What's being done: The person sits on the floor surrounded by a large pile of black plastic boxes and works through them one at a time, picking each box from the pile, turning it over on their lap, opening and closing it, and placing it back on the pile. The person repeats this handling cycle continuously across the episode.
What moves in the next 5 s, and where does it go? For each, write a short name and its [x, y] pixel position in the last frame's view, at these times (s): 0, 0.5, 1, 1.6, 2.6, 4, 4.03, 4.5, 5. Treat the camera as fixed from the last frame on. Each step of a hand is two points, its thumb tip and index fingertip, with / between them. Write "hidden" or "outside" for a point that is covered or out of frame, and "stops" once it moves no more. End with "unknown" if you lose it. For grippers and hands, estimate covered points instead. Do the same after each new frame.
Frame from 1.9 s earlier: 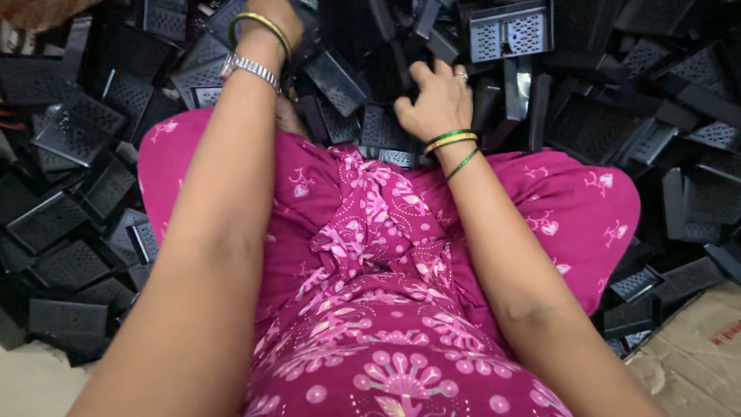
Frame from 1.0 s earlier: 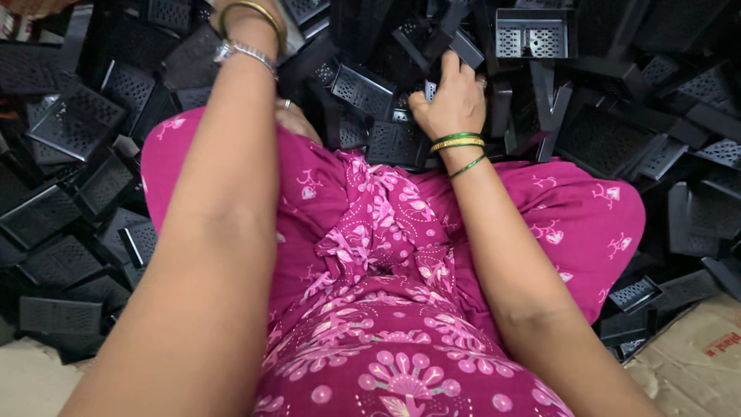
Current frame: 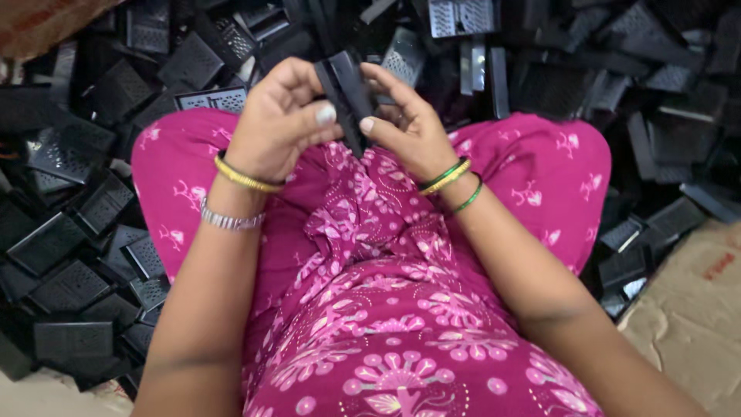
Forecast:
black perforated plastic box: [346, 98] [358, 157] [373, 194] [389, 211] [383, 234] stops
black plastic box half: hidden hidden hidden hidden hidden outside outside [426, 66] [419, 100]
left hand: [329, 100]/[317, 88] [353, 163]/[336, 103] [367, 204]/[348, 138] [369, 204]/[368, 153] [232, 11]/[224, 10] outside outside [376, 72]/[391, 43] outside
right hand: [365, 128]/[366, 67] [378, 180]/[369, 131] [394, 223]/[383, 175] [400, 251]/[409, 186] [381, 109]/[377, 92] [358, 140]/[359, 112] [357, 140]/[359, 112] [357, 143]/[359, 114] [351, 145]/[353, 117]

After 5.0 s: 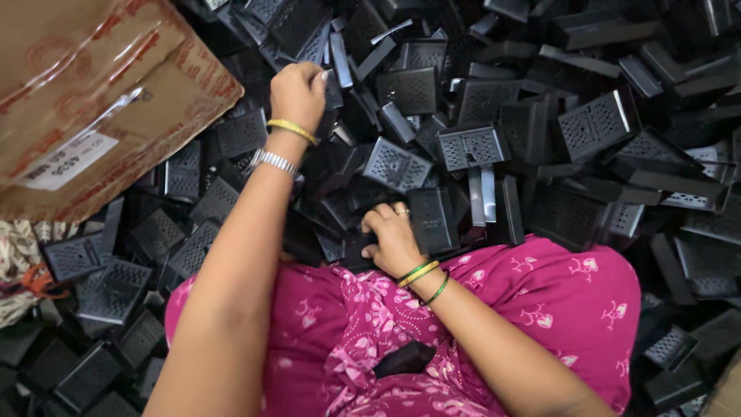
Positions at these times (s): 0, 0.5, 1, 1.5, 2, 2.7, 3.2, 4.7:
black perforated plastic box: hidden hidden hidden [507, 157] [424, 178] [383, 282] [398, 287] [395, 340]
left hand: [327, 69]/[324, 69] [392, 54]/[384, 32] [419, 143]/[389, 122] [417, 112]/[374, 119] [406, 201]/[384, 147] [378, 334]/[360, 264] [394, 355]/[359, 286] [383, 370]/[380, 354]
right hand: [367, 254]/[368, 231] [362, 254]/[362, 232] [365, 234]/[369, 219] [513, 182]/[524, 155] [445, 219]/[455, 172] [408, 340]/[392, 295] [431, 356]/[419, 315] [413, 361]/[398, 341]

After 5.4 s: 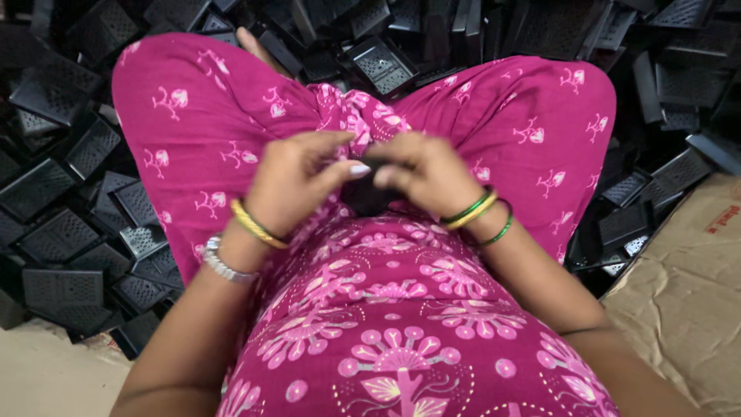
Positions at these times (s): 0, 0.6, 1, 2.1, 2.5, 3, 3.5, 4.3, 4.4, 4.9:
black perforated plastic box: hidden hidden [417, 18] [406, 101] [383, 93] [377, 85] [373, 92] [374, 124] [369, 134] [379, 197]
left hand: [351, 161]/[347, 128] outside outside [397, 138]/[408, 114] [381, 104]/[369, 50] [387, 97]/[350, 15] [380, 103]/[349, 36] [345, 116]/[351, 86] [347, 122]/[351, 93] [333, 132]/[334, 111]
right hand: [376, 183]/[366, 157] [359, 97]/[367, 68] [407, 35]/[428, 33] [435, 74]/[410, 50] [410, 87]/[402, 62] [405, 94]/[396, 59] [395, 108]/[385, 70] [386, 144]/[370, 98] [382, 144]/[367, 105] [372, 171]/[365, 147]

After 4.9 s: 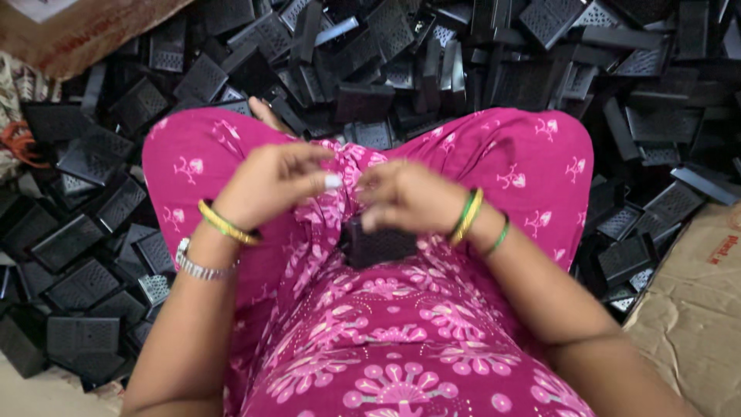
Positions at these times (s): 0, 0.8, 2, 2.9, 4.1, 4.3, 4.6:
black perforated box half: hidden [402, 53] [389, 70] [422, 45] [349, 133] [349, 133] [340, 154]
black perforated box lid: hidden hidden outside [316, 94] [340, 138] [343, 136] [336, 164]
left hand: [330, 182]/[333, 163] [320, 59]/[311, 59] outside [313, 101]/[307, 82] [343, 133]/[327, 97] [339, 128]/[326, 109] [305, 148]/[311, 126]
right hand: [368, 215]/[361, 193] [412, 63]/[429, 26] [384, 100]/[390, 52] [421, 67]/[431, 42] [373, 153]/[356, 115] [352, 174]/[354, 116] [352, 182]/[344, 153]

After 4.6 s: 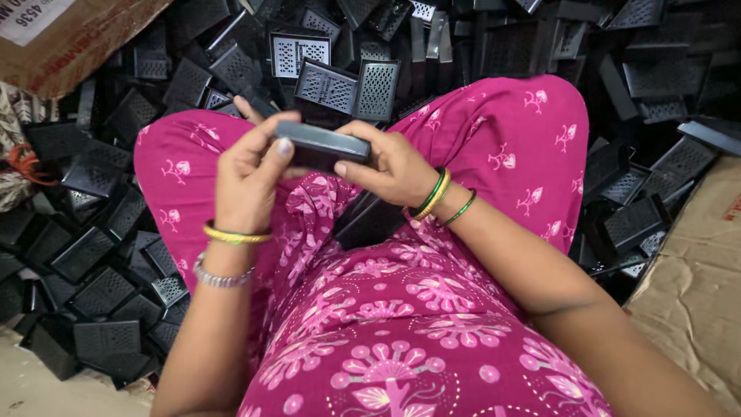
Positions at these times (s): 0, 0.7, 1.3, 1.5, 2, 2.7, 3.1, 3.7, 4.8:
black perforated box half: [323, 144] [335, 111] hidden hidden hidden hidden hidden hidden hidden
black perforated box lid: [321, 154] [314, 108] [252, 86] [271, 92] [295, 93] [303, 110] [316, 129] [326, 128] [359, 216]
black perforated box base: hidden hidden [326, 77] [326, 67] [314, 125] [328, 112] [324, 125] [331, 124] [361, 209]
left hand: [287, 141]/[291, 118] [315, 141]/[318, 128] [250, 88]/[233, 61] [237, 84]/[239, 58] [258, 86]/[271, 55] [299, 113]/[277, 81] [314, 131]/[296, 94] [323, 128]/[296, 85] [340, 229]/[327, 190]
right hand: [338, 170]/[327, 143] [354, 122]/[355, 87] [344, 98]/[349, 85] [348, 82]/[354, 42] [314, 141]/[323, 77] [336, 125]/[329, 98] [336, 136]/[324, 106] [341, 137]/[330, 105] [366, 226]/[357, 192]

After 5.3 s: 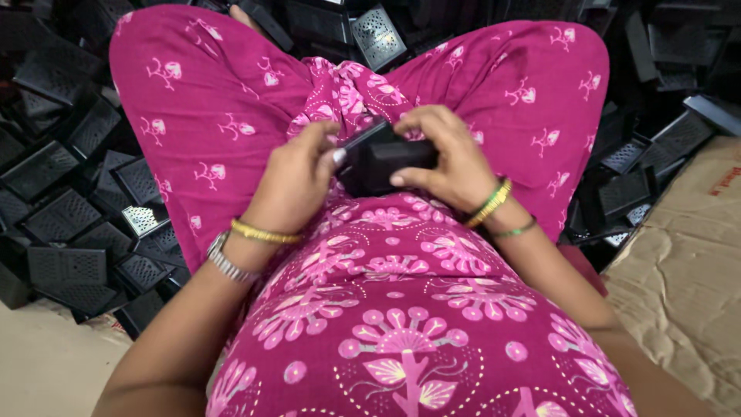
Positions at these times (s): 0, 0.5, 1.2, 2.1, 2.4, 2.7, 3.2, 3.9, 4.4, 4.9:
black perforated plastic box: [361, 151] [364, 147] [392, 148] hidden hidden hidden hidden hidden hidden hidden
left hand: [344, 160]/[343, 129] [351, 185]/[365, 129] [390, 178]/[378, 142] [451, 149]/[453, 107] [382, 49]/[385, 29] outside outside outside outside outside
right hand: [393, 180]/[399, 125] [404, 193]/[389, 137] unknown

